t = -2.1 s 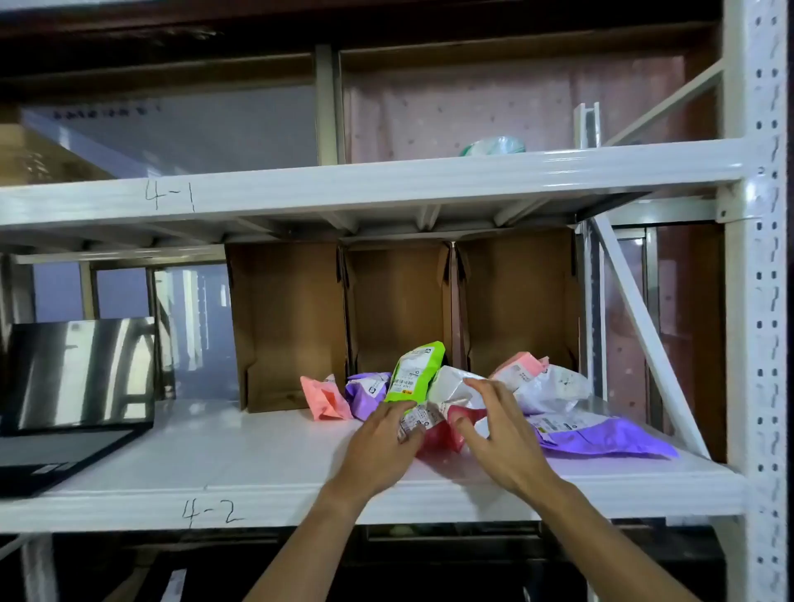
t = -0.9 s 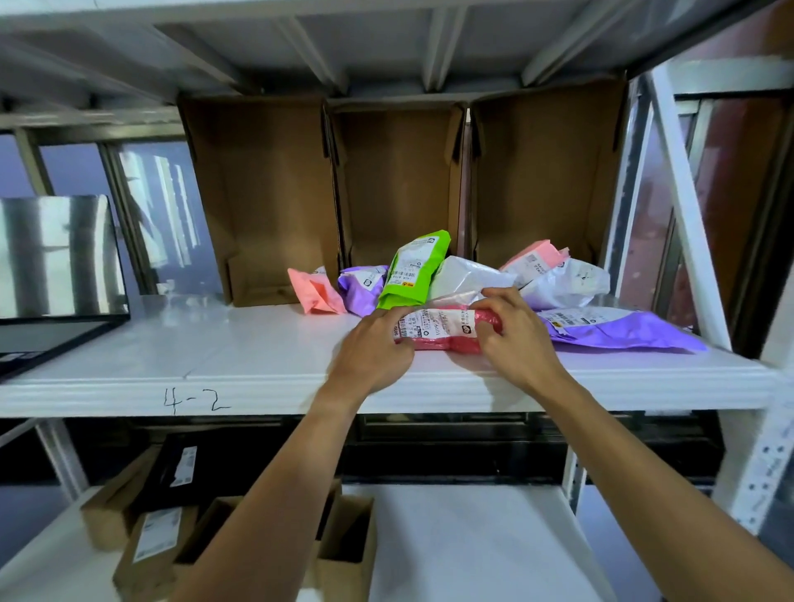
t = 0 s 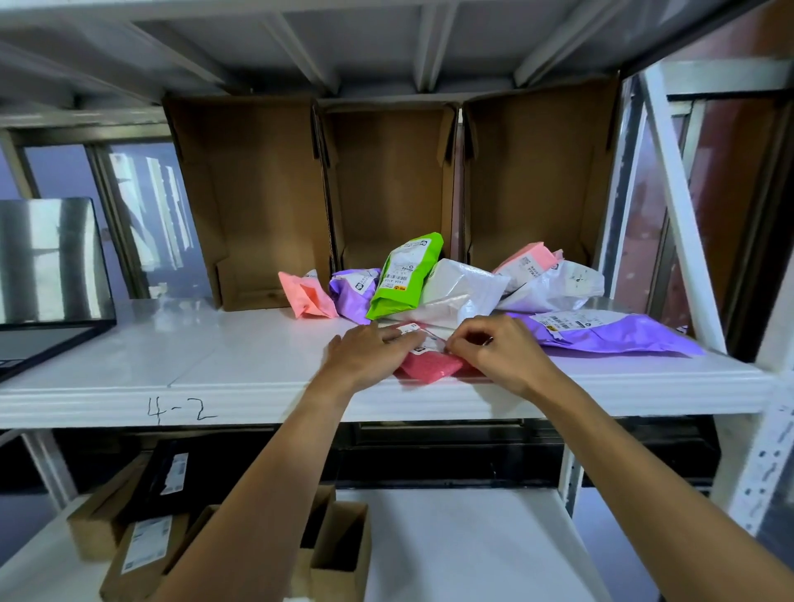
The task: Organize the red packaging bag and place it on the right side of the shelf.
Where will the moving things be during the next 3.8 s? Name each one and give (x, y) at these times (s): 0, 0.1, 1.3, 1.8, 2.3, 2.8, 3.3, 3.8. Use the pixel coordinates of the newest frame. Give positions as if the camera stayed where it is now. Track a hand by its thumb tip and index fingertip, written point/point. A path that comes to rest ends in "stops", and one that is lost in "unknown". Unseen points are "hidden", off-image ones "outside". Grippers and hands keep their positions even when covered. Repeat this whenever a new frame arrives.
red packaging bag: (432, 356) (431, 358) (425, 360) (417, 361) (421, 372) (421, 380) stops
left hand: (425, 330)/(413, 334) (432, 335)/(416, 329) (427, 347)/(419, 329) (413, 344)/(415, 361) (410, 353)/(407, 335) (407, 344)/(407, 335) (411, 347)/(410, 326) (408, 347)/(408, 326)
right hand: (450, 344)/(448, 351) (447, 345)/(448, 353) (437, 351)/(428, 335) (424, 361)/(430, 349) (430, 356)/(429, 362) (419, 338)/(411, 338) (419, 339)/(415, 329) (416, 346)/(416, 328)

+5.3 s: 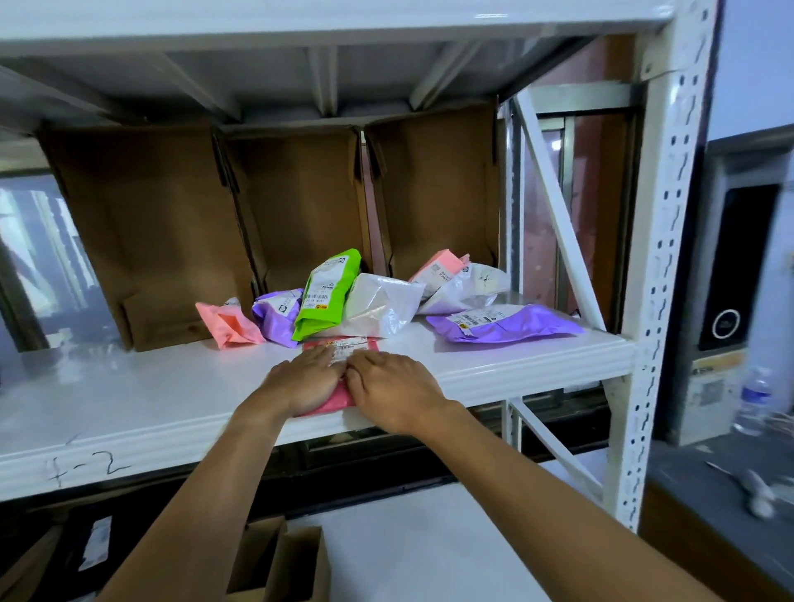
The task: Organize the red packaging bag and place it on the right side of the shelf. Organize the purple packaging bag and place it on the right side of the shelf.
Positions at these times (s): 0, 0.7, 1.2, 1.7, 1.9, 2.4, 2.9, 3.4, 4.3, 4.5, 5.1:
red packaging bag: (340, 374) (370, 378) (439, 385) (479, 357) (511, 346) (538, 326) (542, 317) (538, 329) stops
large purple packaging bag: (502, 324) (502, 324) (502, 324) (478, 318) (458, 321) (434, 350) (433, 348) (429, 349) (426, 363) (424, 366) (420, 370)
left hand: (342, 360)/(334, 346) (358, 362)/(362, 384) (466, 344)/(464, 317) (415, 335)/(420, 324) (375, 354)/(389, 345) (346, 366)/(370, 357) (359, 348)/(370, 346) (356, 348)/(365, 338) (426, 348)/(414, 330) (418, 350)/(419, 331) (410, 346)/(399, 330)
right hand: (351, 367)/(358, 371) (386, 427)/(375, 364) (485, 387)/(449, 363) (525, 362)/(493, 352) (556, 353)/(525, 346) (562, 302)/(572, 333) (501, 332)/(509, 339) (449, 325)/(442, 323) (434, 322)/(429, 300) (415, 323)/(412, 327) (414, 333)/(408, 330)

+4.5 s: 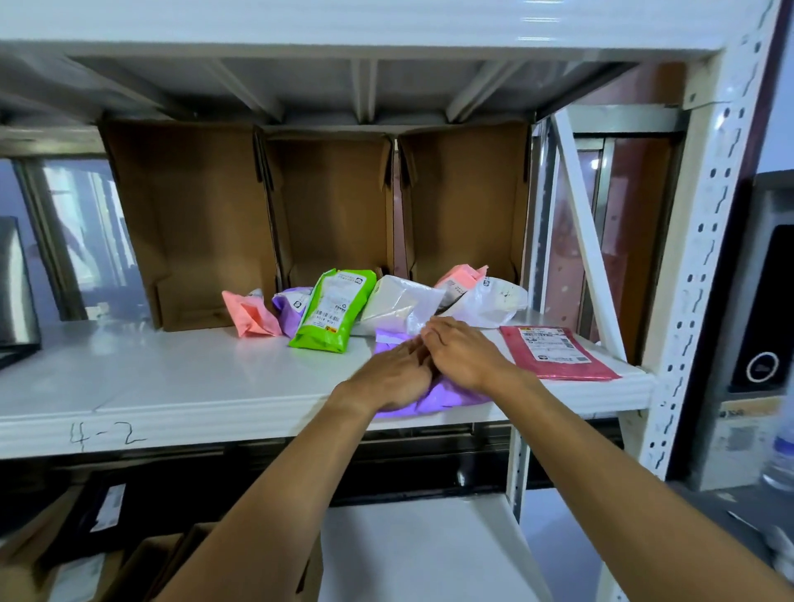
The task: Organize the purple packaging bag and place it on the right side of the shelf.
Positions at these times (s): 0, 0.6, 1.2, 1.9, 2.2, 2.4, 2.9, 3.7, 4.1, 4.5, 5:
large purple packaging bag: (434, 376) (430, 379) (419, 366) (410, 356) (410, 356) (409, 357) (410, 357) (406, 371) stops
left hand: (430, 359)/(432, 340) (422, 354)/(413, 337) (407, 348)/(396, 337) (383, 347)/(382, 354) (405, 341)/(412, 336) (402, 340)/(404, 336) (407, 348)/(402, 339) (403, 354)/(402, 347) (403, 361)/(374, 341) (391, 362)/(371, 341) (392, 364)/(398, 352)
right hand: (429, 332)/(426, 335) (427, 341)/(422, 338) (427, 347)/(430, 341) (417, 330)/(423, 344) (409, 340)/(402, 342) (408, 339)/(399, 332) (410, 351)/(416, 329) (407, 354)/(408, 335) (419, 346)/(417, 342) (428, 338)/(434, 340) (427, 356)/(421, 332)

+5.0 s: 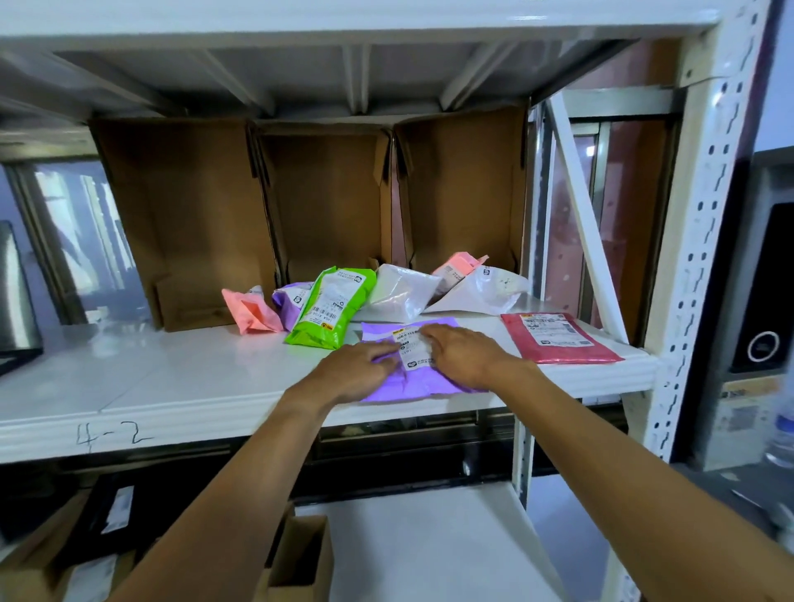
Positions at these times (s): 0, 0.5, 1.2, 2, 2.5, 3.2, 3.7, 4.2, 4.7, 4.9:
left hand: (396, 355)/(401, 343) (406, 338)/(403, 333) (410, 342)/(410, 321) (411, 336)/(386, 326) (408, 342)/(412, 322) (417, 336)/(407, 321) (396, 367)/(388, 374) (399, 360)/(390, 341) (414, 361)/(386, 341) (408, 358)/(387, 341)
right hand: (430, 346)/(423, 323) (411, 343)/(416, 330) (411, 339)/(408, 334) (418, 331)/(428, 335) (410, 338)/(406, 339) (418, 336)/(425, 341) (421, 350)/(423, 332) (430, 354)/(432, 331) (417, 353)/(443, 332) (421, 354)/(444, 329)

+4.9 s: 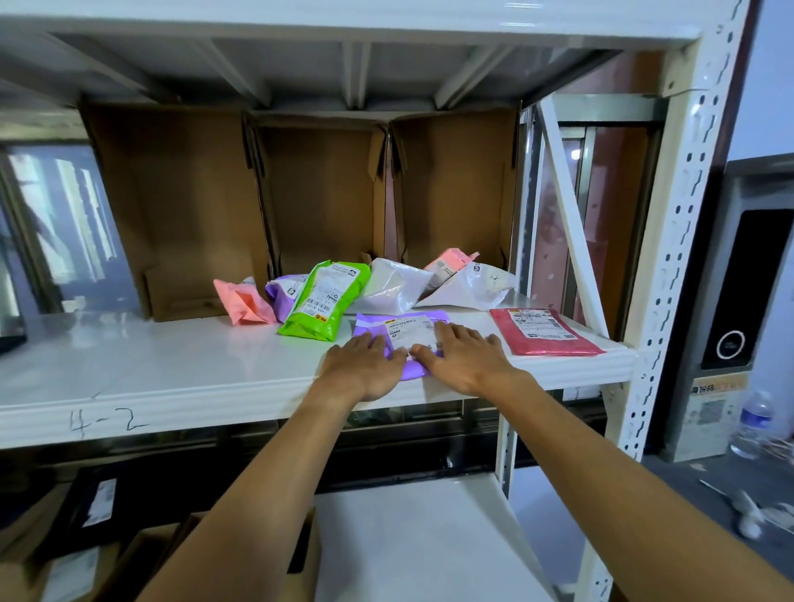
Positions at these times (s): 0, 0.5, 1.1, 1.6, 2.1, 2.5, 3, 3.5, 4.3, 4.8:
large purple packaging bag: (404, 344) (406, 340) (418, 342) (423, 344) (424, 343) (430, 345) (468, 339) (532, 331) (529, 328) (543, 330)
left hand: (402, 349)/(381, 333) (418, 350)/(384, 328) (428, 359)/(385, 331) (427, 356)/(391, 334) (428, 359)/(401, 334) (426, 338)/(404, 336) (405, 345)/(407, 362) (399, 350)/(401, 363) (403, 350)/(399, 336) (402, 355)/(396, 338)
right hand: (415, 346)/(436, 323) (424, 344)/(427, 323) (435, 324)/(453, 322) (453, 327)/(451, 340) (459, 322)/(451, 307) (455, 322)/(445, 319) (493, 299)/(484, 297) (557, 308)/(553, 311) (520, 328)/(523, 314) (489, 313)/(507, 326)

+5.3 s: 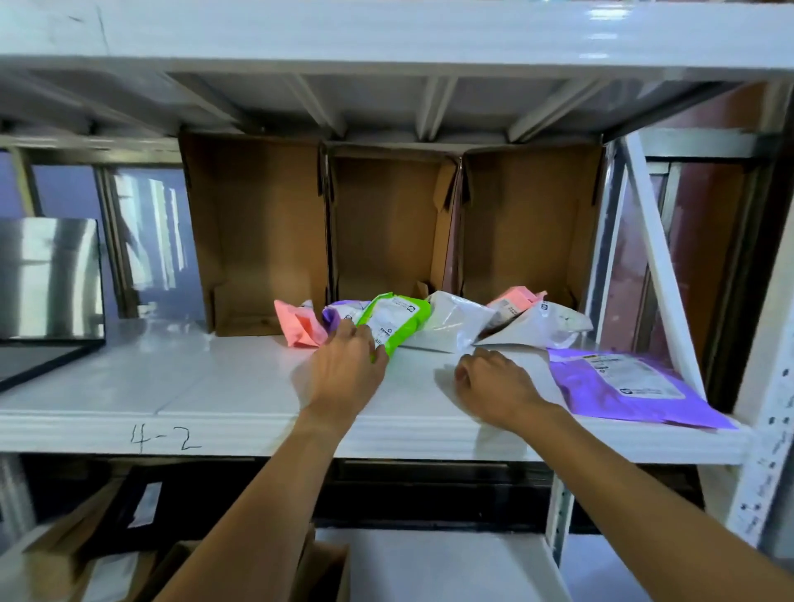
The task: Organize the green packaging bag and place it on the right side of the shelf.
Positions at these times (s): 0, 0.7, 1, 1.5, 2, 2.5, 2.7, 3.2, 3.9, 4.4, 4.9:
green packaging bag: (391, 321) (404, 338) (409, 359) (411, 372) (421, 382) (413, 387) (412, 387) (409, 387) (410, 389) stops
left hand: (380, 344)/(365, 342) (377, 364)/(369, 337) (362, 376)/(380, 339) (391, 337)/(385, 357) (434, 382)/(413, 350) (423, 393)/(412, 352) (422, 395)/(412, 352) (396, 362)/(401, 372) (408, 362)/(410, 353) (409, 372)/(405, 351) (411, 377)/(412, 359)
right hand: (464, 372)/(464, 372) (426, 331)/(427, 334) (446, 311)/(431, 329) (441, 314)/(431, 344) (423, 327)/(417, 331) (410, 357)/(406, 345) (413, 363)/(408, 355) (416, 367)/(425, 364) (416, 377)/(415, 358) (411, 376)/(416, 356) (417, 381)/(419, 365)

